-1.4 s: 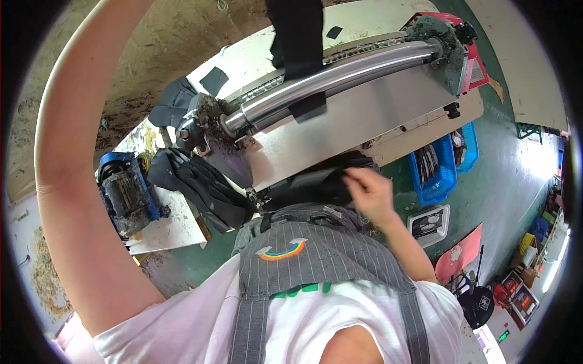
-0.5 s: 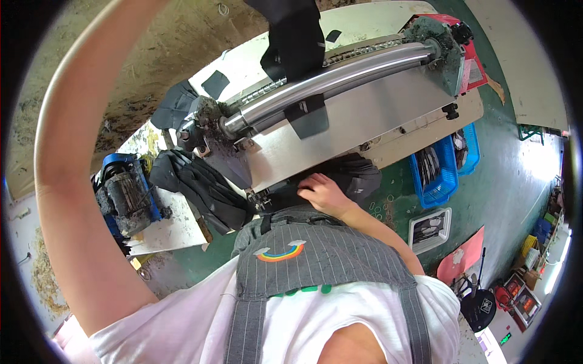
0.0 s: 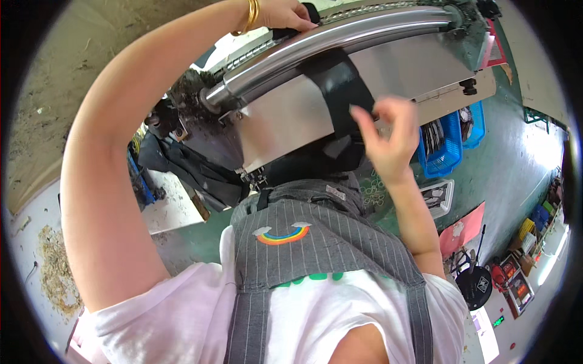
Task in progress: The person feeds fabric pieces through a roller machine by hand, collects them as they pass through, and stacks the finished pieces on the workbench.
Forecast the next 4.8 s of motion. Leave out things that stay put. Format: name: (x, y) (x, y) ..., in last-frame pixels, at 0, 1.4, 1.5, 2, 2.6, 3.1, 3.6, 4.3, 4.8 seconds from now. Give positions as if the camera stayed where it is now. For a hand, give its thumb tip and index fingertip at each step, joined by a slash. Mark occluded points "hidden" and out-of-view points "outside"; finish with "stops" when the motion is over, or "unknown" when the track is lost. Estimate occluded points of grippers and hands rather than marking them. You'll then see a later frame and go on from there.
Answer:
black fabric piece: (344, 94) (169, 92) (176, 89) (169, 84) (157, 78) stops
black fabric piece: hidden (324, 170) (322, 170) (339, 113) (300, 34) hidden hidden hidden hidden
black fabric piece: hidden hidden hidden hidden hidden (351, 92) (312, 28) hidden hidden
black fabric piece: hidden hidden hidden hidden hidden hidden hidden (348, 82) outside
left hand: (305, 30)/(300, 30) (172, 97)/(172, 79) (188, 112)/(189, 95) (284, 10)/(285, 7) outside (323, 26)/(309, 27) outside (302, 12)/(298, 13) unknown
right hand: (352, 115)/(371, 103) (346, 170)/(338, 165) (348, 171)/(340, 166) (356, 102)/(363, 82) (310, 172)/(310, 168) (354, 107)/(369, 100) (304, 166)/(300, 161) (316, 157)/(318, 150) (333, 166)/(330, 159)

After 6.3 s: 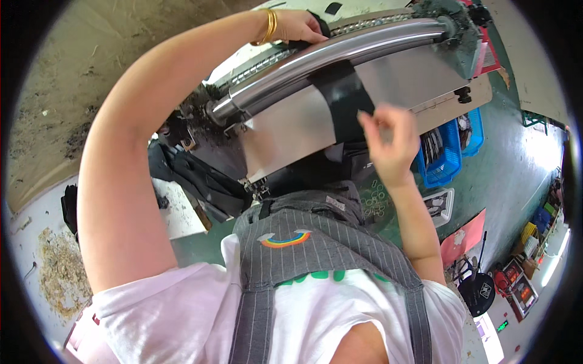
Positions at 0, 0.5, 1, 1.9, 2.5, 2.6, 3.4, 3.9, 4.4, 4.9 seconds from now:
black fabric piece: (347, 102) (312, 81) outside hidden hidden hidden hidden hidden hidden hidden
black fabric piece: hidden hidden (344, 134) (318, 74) hidden hidden hidden hidden hidden hidden
black fabric piece: hidden hidden hidden (371, 143) (341, 104) (340, 92) hidden hidden hidden hidden
black fabric piece: hidden hidden hidden hidden hidden hidden (350, 122) (320, 82) hidden hidden
black fabric piece: hidden hidden hidden hidden hidden hidden hidden hidden (349, 117) (320, 78)
left hand: (328, 45)/(313, 46) outside unknown
right hand: (357, 123)/(369, 113) (302, 183)/(298, 180) (373, 143)/(375, 124) (386, 149)/(385, 136) (347, 127)/(364, 118) (315, 176)/(318, 168) (359, 126)/(364, 109) (302, 183)/(297, 177) (361, 121)/(367, 107) (304, 185)/(300, 181)

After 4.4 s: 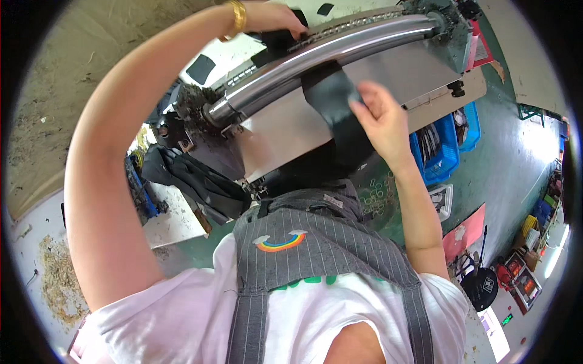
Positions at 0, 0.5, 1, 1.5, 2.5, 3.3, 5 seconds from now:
black fabric piece: (340, 114) (308, 77) hidden hidden hidden hidden hidden
black fabric piece: hidden hidden (342, 118) (308, 79) hidden hidden hidden
black fabric piece: hidden hidden hidden hidden (312, 83) (112, 59) (154, 105)
left hand: (294, 31)/(290, 33) outside (304, 25)/(295, 28) outside outside (90, 53)/(87, 35) unknown
right hand: (352, 116)/(357, 102) (301, 184)/(296, 181) (349, 113)/(355, 97) (302, 188)/(292, 181) (302, 183)/(298, 172) (337, 184)/(330, 176) (357, 183)/(343, 173)

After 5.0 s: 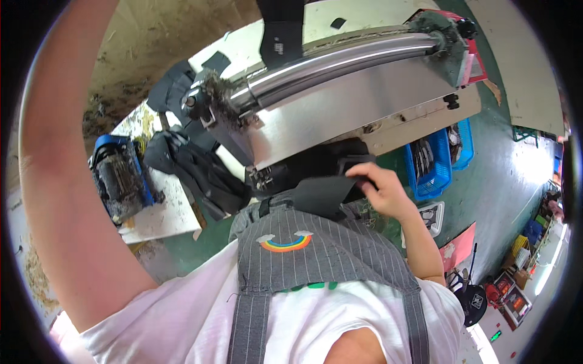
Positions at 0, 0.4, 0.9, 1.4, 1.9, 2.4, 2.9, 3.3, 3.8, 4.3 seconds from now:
black fabric piece: (328, 193) (359, 140) (333, 94) (286, 9) hidden hidden hidden hidden hidden hidden
black fabric piece: hidden hidden hidden (344, 171) (338, 103) (290, 9) hidden hidden hidden hidden
black fabric piece: hidden hidden hidden hidden hidden hidden (338, 124) (333, 89) (280, 17) hidden
black fabric piece: hidden hidden hidden hidden hidden hidden hidden hidden (355, 147) (335, 93)
right hand: (361, 182)/(350, 171) (376, 151)/(368, 136) (297, 173)/(294, 162) (360, 167)/(356, 152) (331, 165)/(333, 155) (311, 176)/(307, 170) (353, 115)/(358, 108) (298, 176)/(299, 171) (365, 153)/(366, 143) (297, 175)/(295, 167)

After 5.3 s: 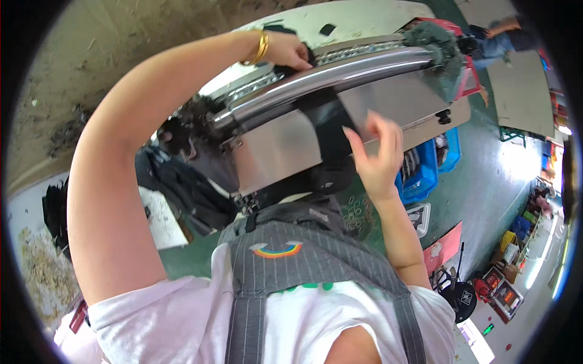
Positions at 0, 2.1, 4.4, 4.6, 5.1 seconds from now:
black fabric piece: hidden hidden (299, 205) (335, 170) (316, 117)
left hand: (310, 70)/(301, 65) outside outside (279, 51)/(283, 51) (292, 26)/(286, 21)
right hand: (350, 131)/(369, 115) (294, 202)/(292, 197) (324, 193)/(325, 186) (355, 171)/(356, 160) (269, 189)/(270, 185)

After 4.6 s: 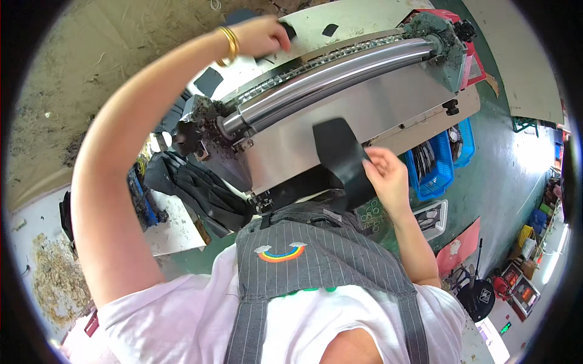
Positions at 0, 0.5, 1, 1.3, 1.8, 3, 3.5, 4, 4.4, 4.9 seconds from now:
black fabric piece: (344, 162) (321, 111) (271, 37) hidden hidden hidden hidden hidden hidden hidden
black fabric piece: hidden hidden (312, 191) (331, 139) (317, 98) (185, 118) (166, 108) stops
black fabric piece: hidden hidden hidden hidden hidden (272, 50) (283, 58) (278, 48) outside (98, 100)
left hand: (280, 51)/(283, 50) (287, 24)/(282, 21) outside (307, 61)/(294, 62) (283, 17)/(274, 18) (212, 158)/(208, 149) (276, 43)/(255, 47) (260, 40)/(255, 33) outside (125, 112)/(124, 99)
right hand: (365, 161)/(365, 151) (283, 187)/(284, 182) (330, 196)/(330, 187) (352, 135)/(358, 123) (288, 191)/(283, 186) (334, 190)/(333, 184) (340, 197)/(339, 190) (332, 199)/(333, 192) (335, 198)/(337, 195) (343, 199)/(343, 196)

